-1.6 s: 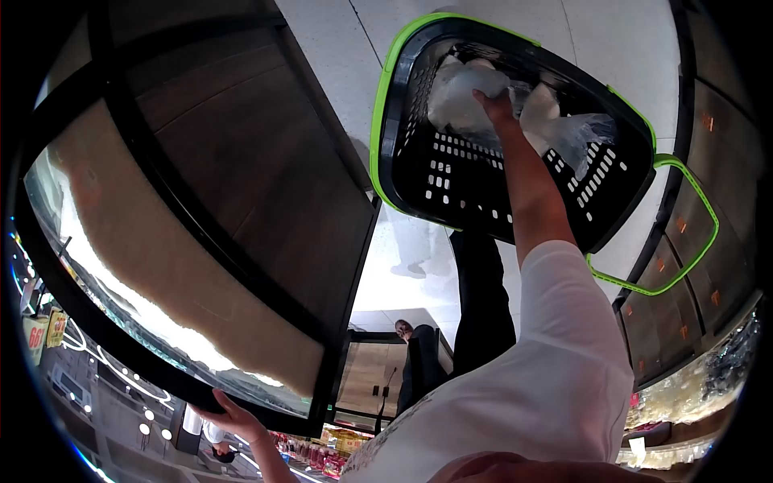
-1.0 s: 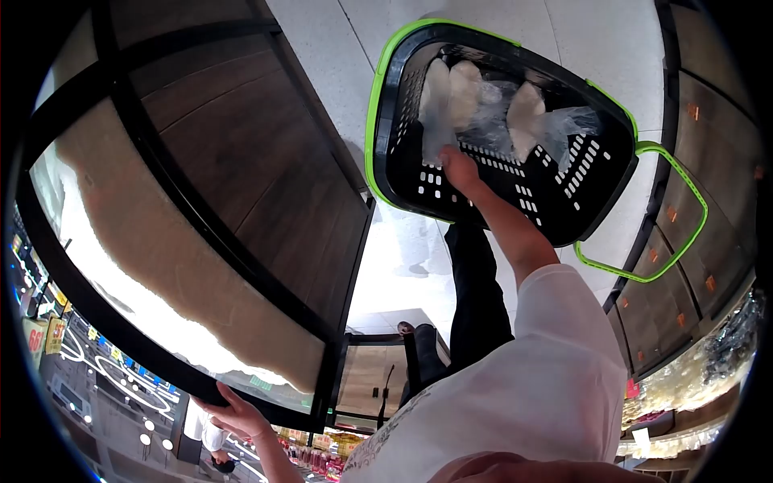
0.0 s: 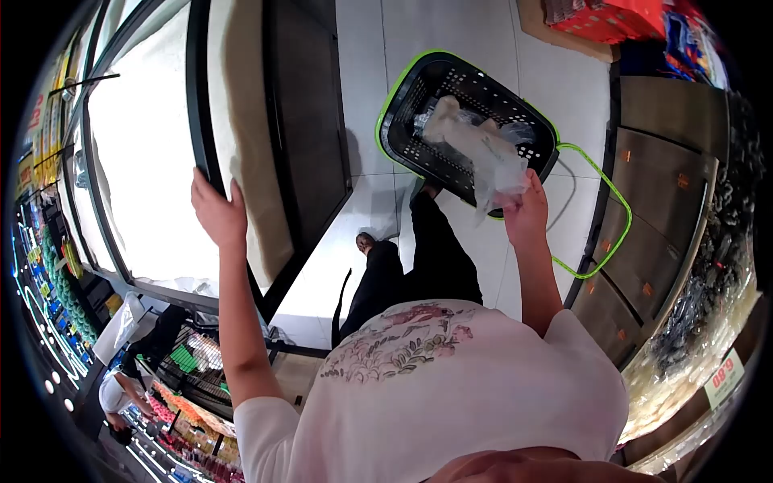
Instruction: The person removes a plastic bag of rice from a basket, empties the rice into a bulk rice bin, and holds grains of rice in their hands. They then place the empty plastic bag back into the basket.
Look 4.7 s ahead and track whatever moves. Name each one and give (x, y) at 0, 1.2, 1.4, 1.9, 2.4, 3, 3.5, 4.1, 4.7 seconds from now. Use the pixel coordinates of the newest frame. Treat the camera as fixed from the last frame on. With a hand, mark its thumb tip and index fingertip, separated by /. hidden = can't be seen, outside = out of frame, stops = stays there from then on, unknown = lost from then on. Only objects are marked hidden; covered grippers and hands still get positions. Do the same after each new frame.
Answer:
clear plastic rice bag: (477, 151) (148, 304) (128, 286) (150, 249) (147, 300) (135, 312) (133, 319) (127, 324) (126, 322)
left hand: (231, 180)/(197, 167) (122, 305)/(122, 294) (101, 287)/(99, 277) (148, 265)/(146, 252) (143, 335)/(123, 315) (123, 310)/(124, 304) (115, 318)/(118, 310) stops
right hand: (526, 181)/(522, 176) (147, 335)/(142, 317) (178, 292)/(176, 283) (178, 270)/(179, 266) (163, 328)/(154, 294) (136, 305)/(132, 296) (143, 338)/(119, 331) (113, 310)/(117, 308) (115, 307)/(120, 304)

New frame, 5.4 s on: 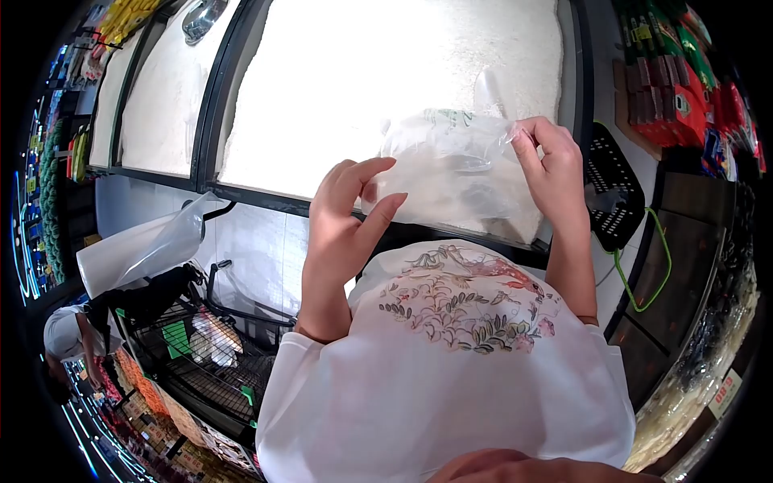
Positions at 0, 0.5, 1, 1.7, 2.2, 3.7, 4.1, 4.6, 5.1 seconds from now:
clear plastic rice bag: (449, 163) (461, 130) (452, 118) (455, 146) (408, 122) (403, 141) (402, 139) (421, 112) (417, 111)
left hand: (400, 196)/(386, 162) (343, 145)/(356, 149) (476, 191)/(475, 173) (455, 194)/(460, 183) (387, 112)/(414, 111) (387, 120)/(403, 117) (396, 127)/(411, 122) (378, 149)/(368, 130) (388, 165)/(383, 156)
right hand: (519, 134)/(524, 139) (554, 150)/(563, 127) (447, 159)/(446, 146) (460, 192)/(453, 163) (474, 197)/(461, 165) (484, 169)/(482, 177) (475, 179)/(477, 186) (476, 173)/(477, 179) (470, 176)/(476, 187)

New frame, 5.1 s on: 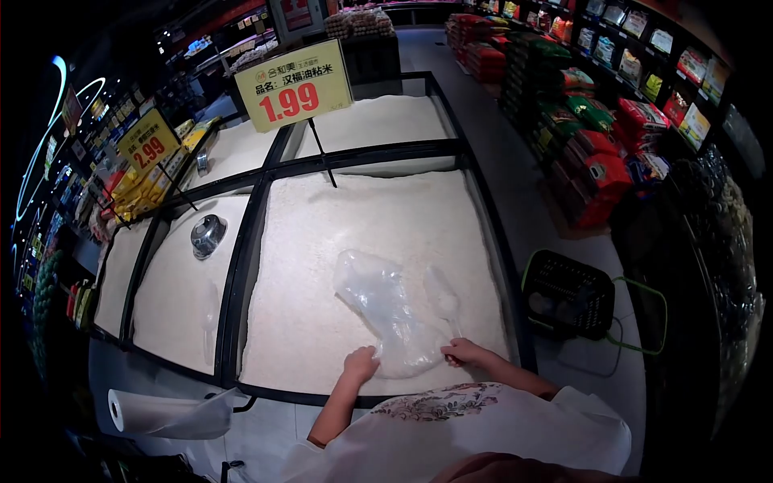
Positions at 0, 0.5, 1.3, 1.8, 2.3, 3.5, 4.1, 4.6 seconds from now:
clear plastic rice bag: (389, 316) (392, 315) (394, 316) (392, 317) (404, 317) (413, 312) stops
left hand: (379, 361)/(374, 355) (371, 347)/(365, 341) (374, 360)/(362, 356) (362, 369)/(356, 373) (349, 341)/(351, 347) (406, 377)/(399, 363) (401, 368)/(393, 351) (387, 372)/(377, 362)
right hand: (442, 350)/(449, 355) (443, 351)/(449, 358) (444, 349)/(448, 357) (445, 347)/(449, 356) (445, 318)/(446, 327) (453, 360)/(451, 342) (452, 337)/(451, 335) (453, 332)/(453, 330)

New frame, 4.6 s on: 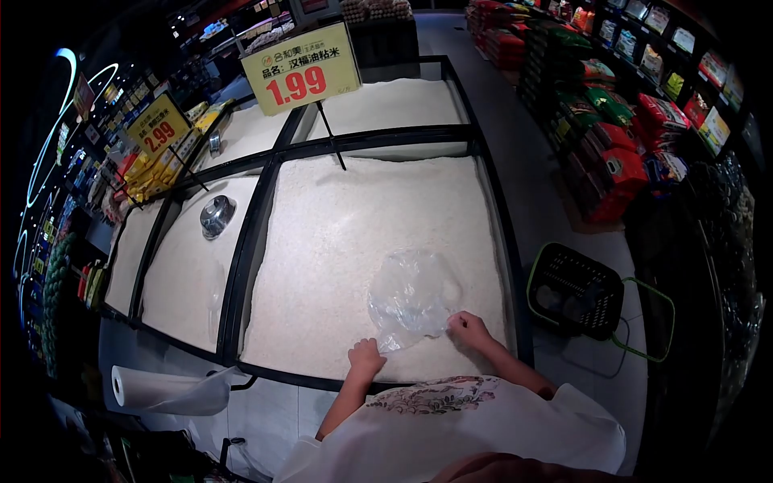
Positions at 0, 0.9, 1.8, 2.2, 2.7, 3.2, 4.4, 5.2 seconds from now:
clear plastic rice bag: (411, 298) (411, 297) (412, 299) (412, 299) (413, 298) (393, 278) (393, 262) (439, 278)
left hand: (383, 358)/(374, 347) (380, 352)/(374, 351) (378, 351)/(371, 352) (377, 348)/(371, 351) (373, 328)/(376, 339) (313, 266)/(321, 281) (295, 256)/(300, 269) (440, 318)/(419, 280)
right hand: (452, 322)/(452, 320) (454, 325)/(455, 323) (458, 322)/(462, 323) (458, 322)/(462, 326) (459, 305)/(460, 318) (481, 235)/(476, 254) (476, 209)/(479, 235) (459, 239)/(451, 259)

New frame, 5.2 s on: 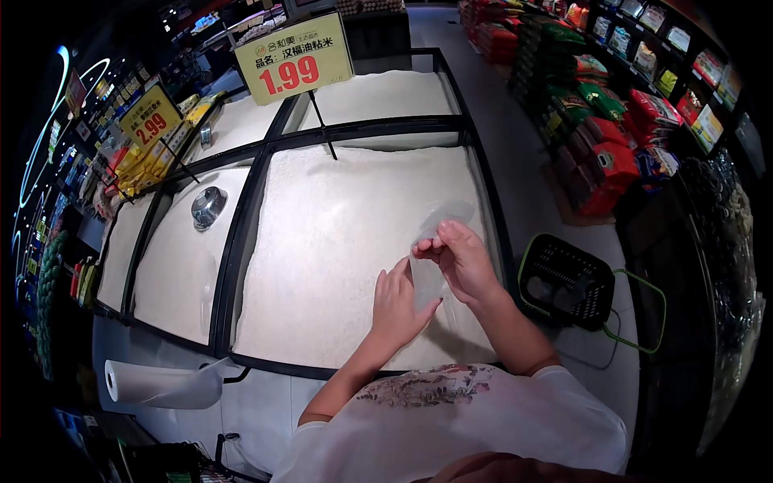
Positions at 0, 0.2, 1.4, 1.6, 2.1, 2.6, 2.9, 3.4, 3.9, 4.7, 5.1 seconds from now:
clear plastic rice bag: (432, 260) (431, 257) (390, 282) (391, 286) (388, 291) (376, 306) (379, 306) (396, 307) (401, 309) (419, 298) (405, 309)
left hand: (434, 303)/(411, 264) (401, 298)/(396, 275) (310, 276)/(309, 265) (346, 290)/(324, 249) (335, 285)/(334, 274) (327, 289)/(318, 269) (327, 289)/(324, 282) (355, 303)/(346, 279) (357, 305)/(348, 280) (351, 309)/(343, 288) (353, 309)/(344, 291)
right hand: (452, 220)/(445, 241) (470, 215)/(462, 234) (442, 250)/(437, 240) (437, 258)/(433, 252) (440, 264)/(435, 257) (439, 270)/(433, 259) (441, 265)/(437, 254) (453, 267)/(451, 260) (453, 266)/(447, 259) (475, 252)/(472, 245) (463, 263)/(460, 259)

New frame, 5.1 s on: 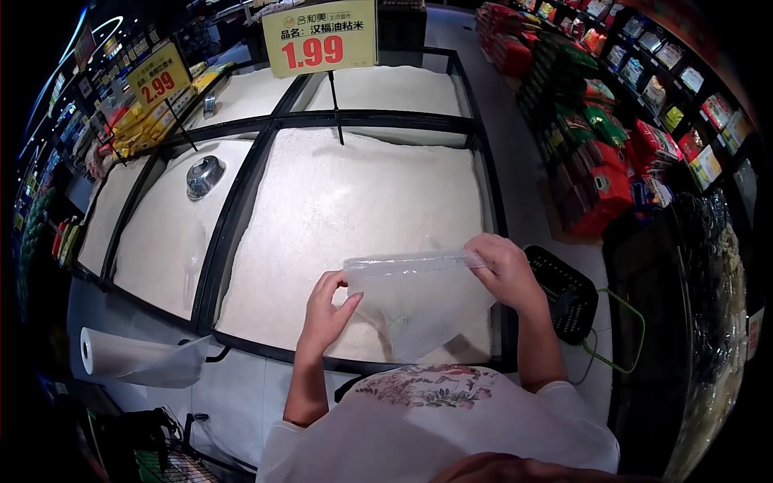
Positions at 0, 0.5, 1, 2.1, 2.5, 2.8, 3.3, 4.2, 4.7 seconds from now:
clear plastic rice bag: (417, 299) (439, 286) (432, 282) (572, 279) (609, 308) (617, 329) (609, 325) (557, 282) (544, 282)
left hand: (360, 296)/(353, 276) (355, 302)/(348, 278) (343, 302)/(338, 278) (466, 330)/(463, 313) (542, 328)/(545, 312) (531, 317)/(535, 301) (526, 307)/(531, 298) (513, 276)/(511, 250) (510, 274)/(507, 251)
right hand: (481, 259)/(478, 255) (504, 249)/(504, 246) (481, 253)/(483, 254) (644, 302)/(640, 293) (643, 345)/(641, 336) (647, 362)/(645, 353) (646, 332)/(645, 327) (565, 273)/(562, 276) (556, 299)/(562, 295)

